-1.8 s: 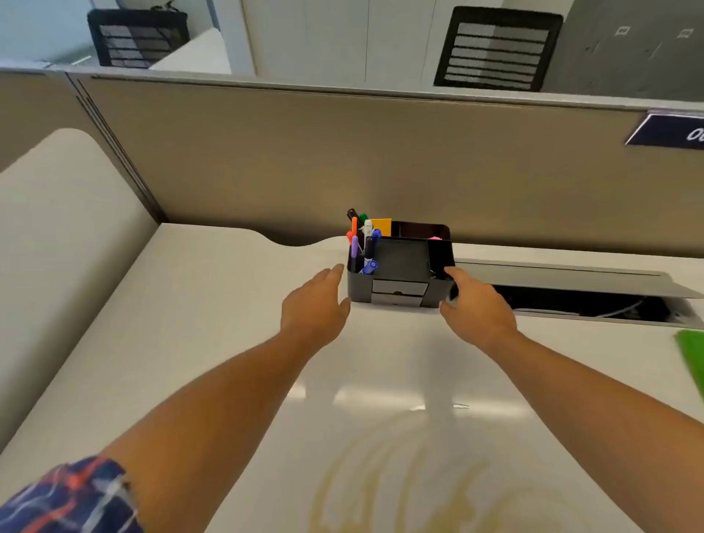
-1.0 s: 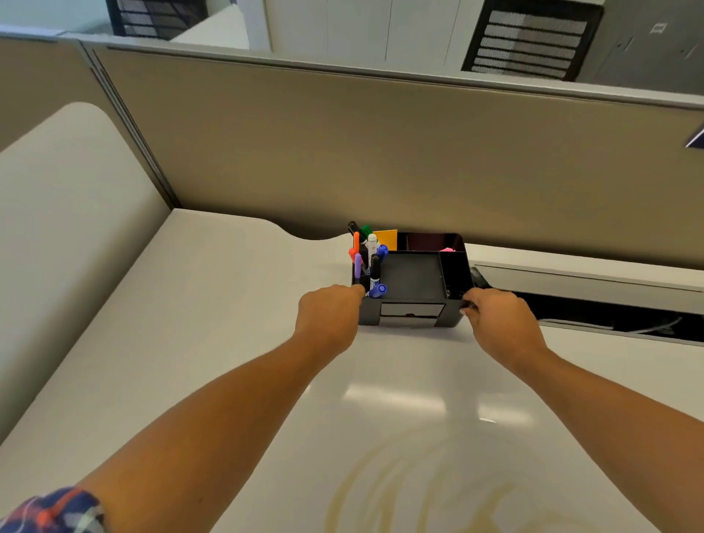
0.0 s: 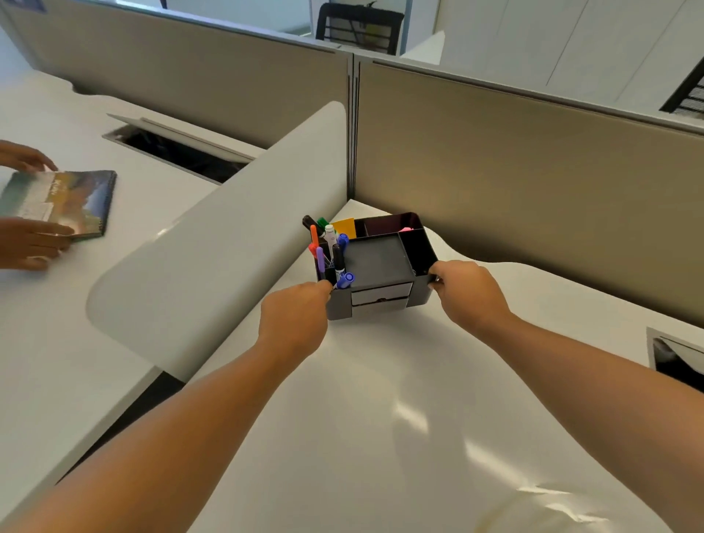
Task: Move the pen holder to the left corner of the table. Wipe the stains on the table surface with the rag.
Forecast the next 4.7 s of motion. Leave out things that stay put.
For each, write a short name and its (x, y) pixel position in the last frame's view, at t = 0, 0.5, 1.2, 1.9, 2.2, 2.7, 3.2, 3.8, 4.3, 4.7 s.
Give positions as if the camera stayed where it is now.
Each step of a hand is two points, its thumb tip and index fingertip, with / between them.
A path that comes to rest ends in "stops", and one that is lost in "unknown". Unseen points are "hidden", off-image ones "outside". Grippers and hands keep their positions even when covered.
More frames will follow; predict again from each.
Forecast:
black desk pen holder: (374, 267) (362, 275) (364, 276) (356, 270) stops
left hand: (318, 299)/(325, 292) (314, 311)/(317, 302) (322, 307)/(322, 300) outside outside outside outside outside outside (387, 525)/(377, 461)
right hand: (436, 279)/(435, 280) (419, 280)/(417, 278) (416, 292)/(415, 274) outside outside outside outside outside outside outside

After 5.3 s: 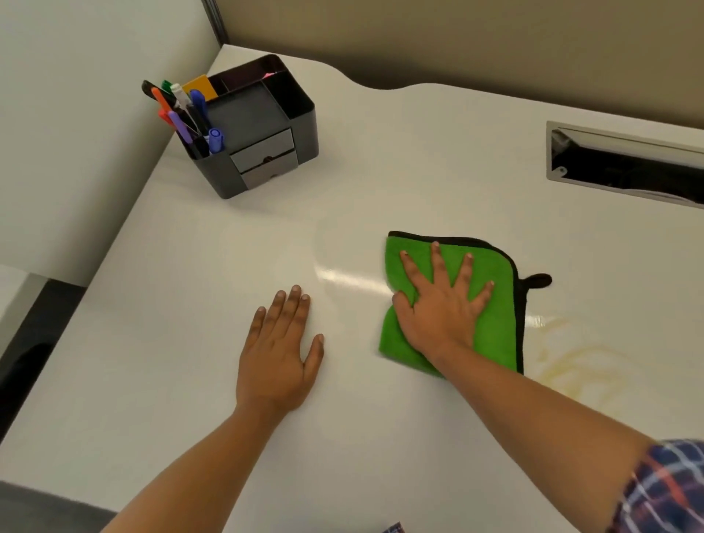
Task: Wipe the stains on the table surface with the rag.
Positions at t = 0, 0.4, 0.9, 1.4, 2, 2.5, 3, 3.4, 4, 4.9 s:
green rag with black trim: (454, 306) (432, 373) (398, 315) (420, 379) (458, 366) (529, 472) (534, 360) (636, 403) (579, 405) (428, 328)
left hand: (315, 335)/(302, 295) (316, 337)/(301, 297) (309, 334)/(300, 298) (303, 332)/(296, 298) (336, 322)/(327, 289) (338, 324)/(328, 290) (338, 324)/(326, 290) (354, 321)/(331, 290) (353, 321)/(330, 291) (354, 315)/(331, 286)
right hand: (398, 292)/(409, 253) (365, 424)/(357, 355) (344, 328)/(342, 279) (371, 413)/(365, 353) (409, 377)/(418, 326) (488, 501)/(481, 431) (492, 371)/(502, 316) (586, 396)/(615, 345) (541, 438)/(539, 364) (376, 355)/(368, 300)

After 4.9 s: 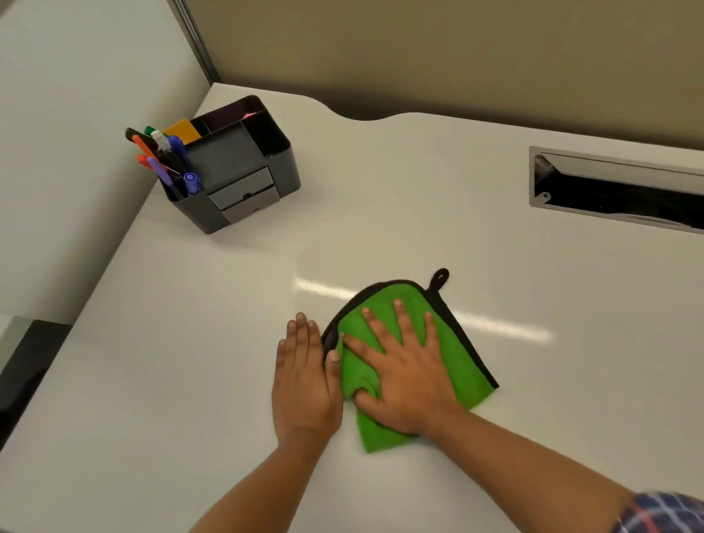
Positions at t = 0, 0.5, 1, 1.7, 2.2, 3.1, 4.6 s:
green rag with black trim: (409, 360) (470, 419) (569, 374) outside (592, 459) (664, 336) (481, 326)
right hand: (352, 392)/(345, 334) (412, 443)/(430, 369) (504, 359)/(538, 311) (644, 445)/(680, 404) (526, 472)/(540, 401) (599, 327)/(623, 285) (414, 327)/(420, 291)

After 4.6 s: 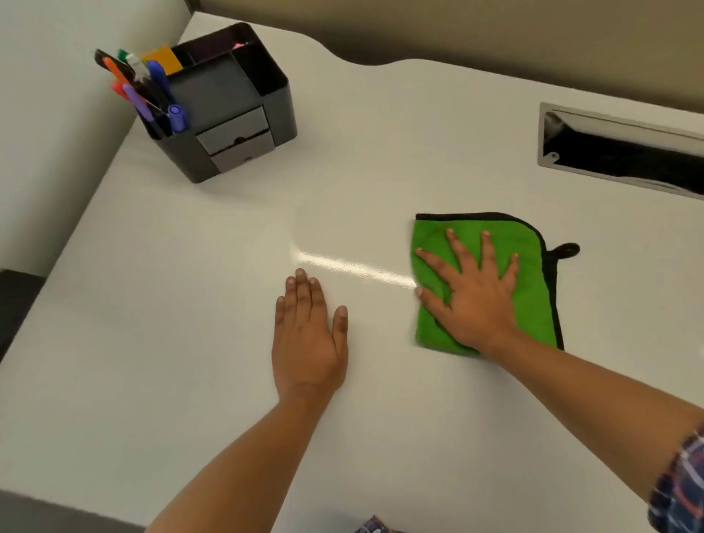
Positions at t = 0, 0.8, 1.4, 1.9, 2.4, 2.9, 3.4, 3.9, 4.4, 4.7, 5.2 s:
green rag with black trim: (486, 285) (433, 386) (421, 378) (462, 373) (632, 333) (495, 410) (676, 364) (530, 303) (659, 424) (531, 459) (418, 326)
right hand: (418, 286)/(424, 250) (372, 430)/(350, 380) (360, 398)/(364, 334) (419, 384)/(430, 327) (592, 308)/(617, 279) (453, 423)/(461, 363) (642, 334)/(665, 308) (497, 308)/(502, 264) (609, 400)/(639, 364) (460, 465)/(489, 399) (366, 324)/(374, 283)

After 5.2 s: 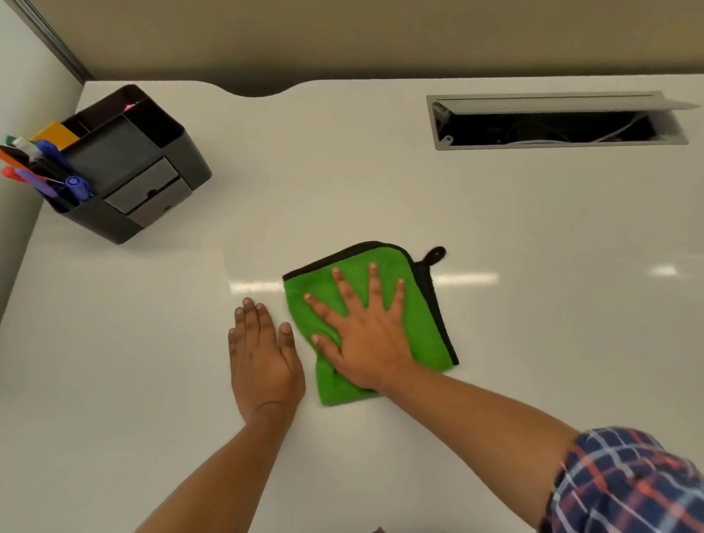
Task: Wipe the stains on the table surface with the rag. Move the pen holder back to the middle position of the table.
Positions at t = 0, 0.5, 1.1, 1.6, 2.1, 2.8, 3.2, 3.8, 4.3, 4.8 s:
black desk pen holder: (129, 164) (129, 164) (129, 164) (129, 164) (129, 164) (144, 154) (289, 101) (383, 96) (381, 105) (381, 105)
green rag with black trim: (368, 321) (424, 349) (504, 339) (480, 292) stops
left hand: (280, 325)/(255, 305) (279, 326)/(255, 306) (290, 326)/(256, 307) (294, 327)/(252, 298) (100, 245)/(22, 209) (100, 199)/(93, 200) (240, 137)/(233, 137) (335, 123)/(329, 115) (322, 138)/(324, 105) (524, 432)/(518, 391)
right hand: (313, 332)/(313, 293) (381, 354)/(383, 315) (473, 340)/(472, 307) (363, 324)/(359, 295) (190, 174)/(179, 126) (212, 139)/(216, 141) (353, 110)/(359, 117) (440, 109)/(443, 117) (445, 127)/(459, 80) (539, 347)/(546, 333)

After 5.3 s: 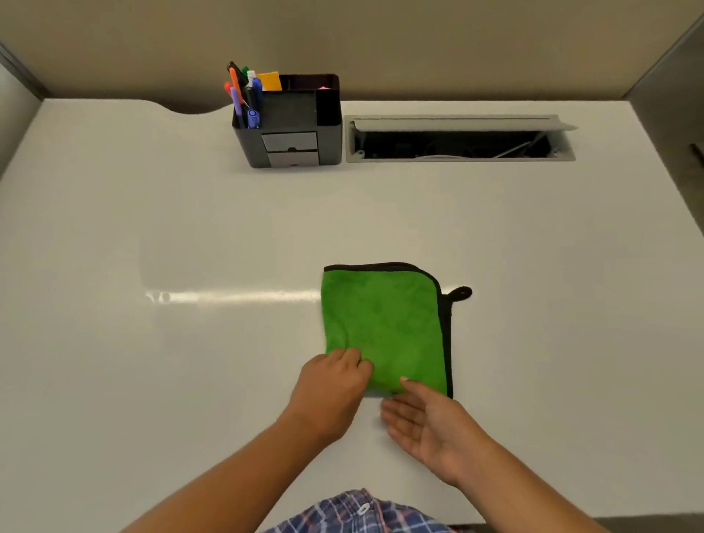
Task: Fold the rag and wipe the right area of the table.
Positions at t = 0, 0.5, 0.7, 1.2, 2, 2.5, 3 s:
green rag with black trim: (386, 327) (411, 332) (457, 343) (577, 316) (550, 229) (561, 224) (565, 220)
left hand: (341, 406)/(354, 391) (344, 393)/(345, 380) (380, 390)/(392, 345) (507, 296)/(530, 279) (546, 282)/(546, 249) (570, 256)/(561, 229) (539, 248)/(520, 220)
right hand: (396, 381)/(387, 399) (420, 353)/(417, 341) (459, 351)/(454, 338) (588, 316)/(583, 309) (598, 232)/(607, 228) (553, 198)/(572, 179) (554, 211)/(577, 193)

